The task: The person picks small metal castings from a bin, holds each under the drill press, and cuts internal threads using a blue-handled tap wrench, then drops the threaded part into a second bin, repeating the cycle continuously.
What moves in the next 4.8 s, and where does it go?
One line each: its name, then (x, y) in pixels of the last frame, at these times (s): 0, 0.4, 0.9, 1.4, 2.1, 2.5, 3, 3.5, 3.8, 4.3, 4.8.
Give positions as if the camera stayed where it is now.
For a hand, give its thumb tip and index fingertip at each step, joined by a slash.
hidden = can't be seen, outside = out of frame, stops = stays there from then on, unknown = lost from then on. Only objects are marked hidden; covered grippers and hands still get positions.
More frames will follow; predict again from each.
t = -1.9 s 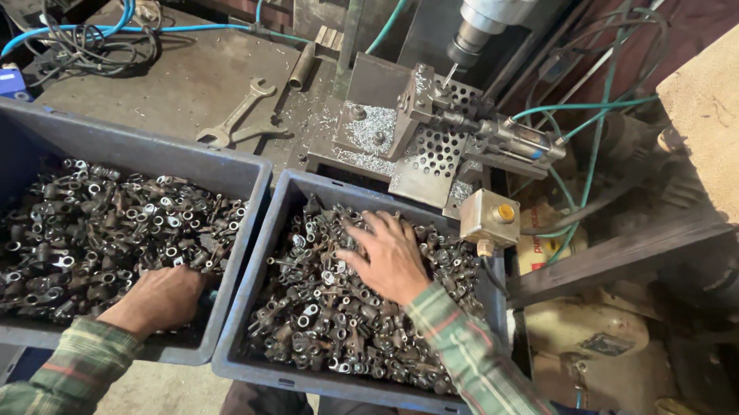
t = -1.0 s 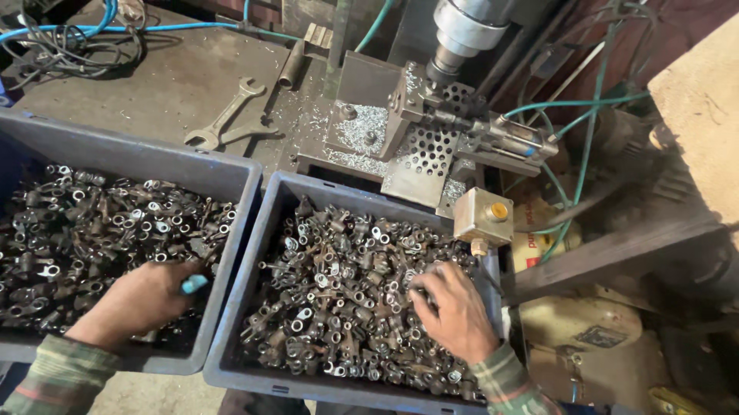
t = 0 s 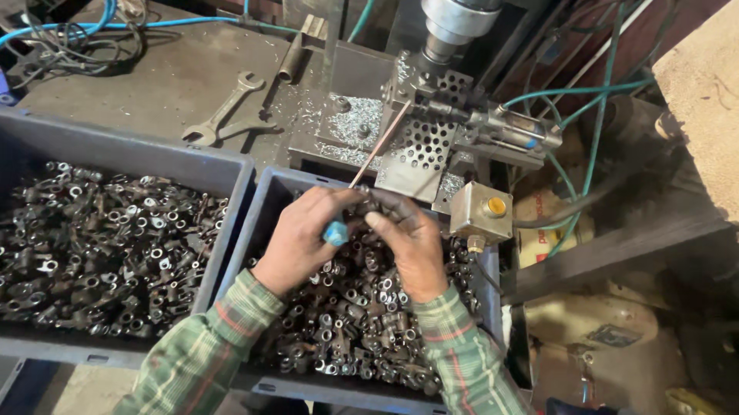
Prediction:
blue-handled screwdriver: (346, 202) (343, 214) (330, 210) (325, 207) (317, 192) (395, 104) (445, 73) (386, 87) (288, 145) (415, 160) (373, 92)
small metal casting: (439, 110) (439, 110) (439, 110) (439, 110) (439, 110) (439, 110) (428, 105) (417, 101) hidden hidden hidden
small metal casting: (368, 207) (371, 216) (372, 220) (361, 221) (357, 216) (365, 216) (373, 213) (392, 201) (413, 192) (420, 191) (414, 186)
left hand: (351, 226)/(357, 193) (337, 241)/(344, 205) (339, 222)/(327, 198) (336, 218)/(323, 198) (330, 201)/(316, 184) (401, 128)/(374, 110) (423, 92)/(412, 78) (389, 107)/(377, 91) (295, 158)/(276, 147) (402, 174)/(394, 155) (386, 109)/(370, 96)
right hand: (370, 219)/(369, 195) (365, 230)/(367, 213) (377, 224)/(375, 194) (361, 238)/(364, 212) (357, 230)/(361, 202) (360, 229)/(365, 203) (361, 222)/(365, 201) (380, 210)/(387, 188) (409, 200)/(417, 177) stops

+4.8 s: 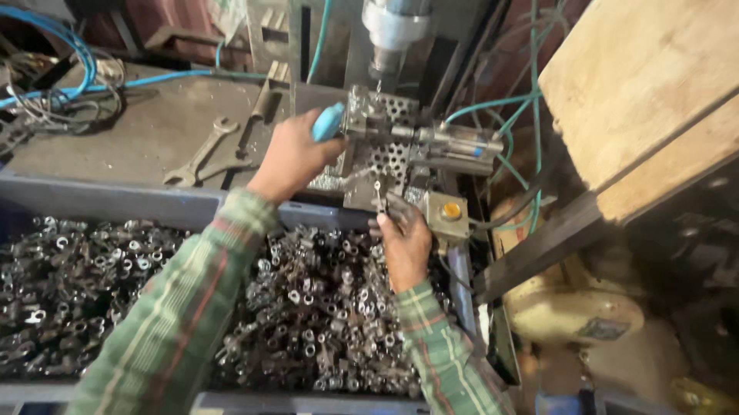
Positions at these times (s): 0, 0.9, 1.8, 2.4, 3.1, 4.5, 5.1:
blue-handled screwdriver: (331, 123) (184, 304) (169, 325) (165, 327) (111, 246) (305, 222) (306, 224)
small metal casting: (381, 203) (387, 126) stops
small metal casting: hidden hidden hidden (317, 266) (314, 260) (331, 231) (326, 233)
left hand: (345, 137)/(330, 128) (165, 334)/(193, 313) (154, 343)/(173, 323) (154, 343)/(173, 322) (167, 269)/(154, 264) (321, 245)/(306, 199) (319, 249)/(310, 202)
right hand: (382, 218)/(389, 198) (393, 129)/(397, 125) (433, 216)/(459, 210) (307, 271)/(317, 259) (300, 267)/(304, 243) (331, 246)/(335, 224) (329, 249)/(331, 226)

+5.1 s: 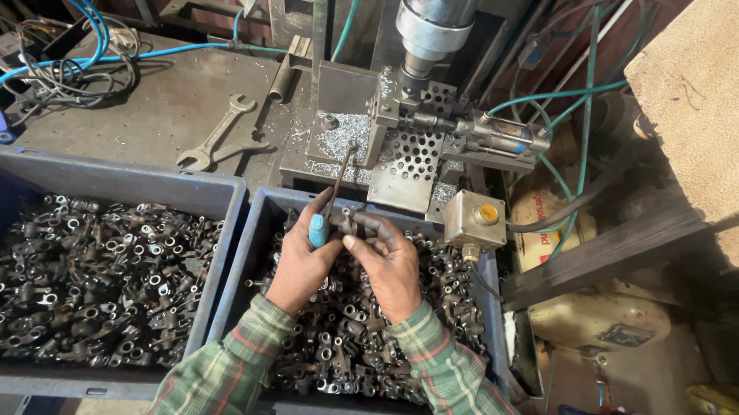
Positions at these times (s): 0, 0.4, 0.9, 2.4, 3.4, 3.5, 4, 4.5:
blue-handled screwdriver: (326, 214) (327, 214) (335, 135) (358, 95) (193, 304) stops
small metal casting: (425, 119) (425, 119) (425, 119) (406, 113) hidden hidden hidden hidden
small metal casting: (346, 225) (350, 221) (364, 218) (380, 201) (418, 117) stops
left hand: (338, 241)/(330, 191) (338, 240)/(333, 193) (359, 146)/(343, 146) (373, 116)/(361, 110) (175, 317)/(195, 300) (174, 322)/(194, 304) (174, 318)/(200, 294) (171, 315)/(185, 296)
right hand: (348, 242)/(352, 218) (353, 238)/(355, 216) (363, 227)/(361, 209) (379, 219)/(386, 200) (425, 111)/(422, 109) (427, 113)/(420, 119) (483, 218)/(493, 212) (351, 244)/(357, 237)

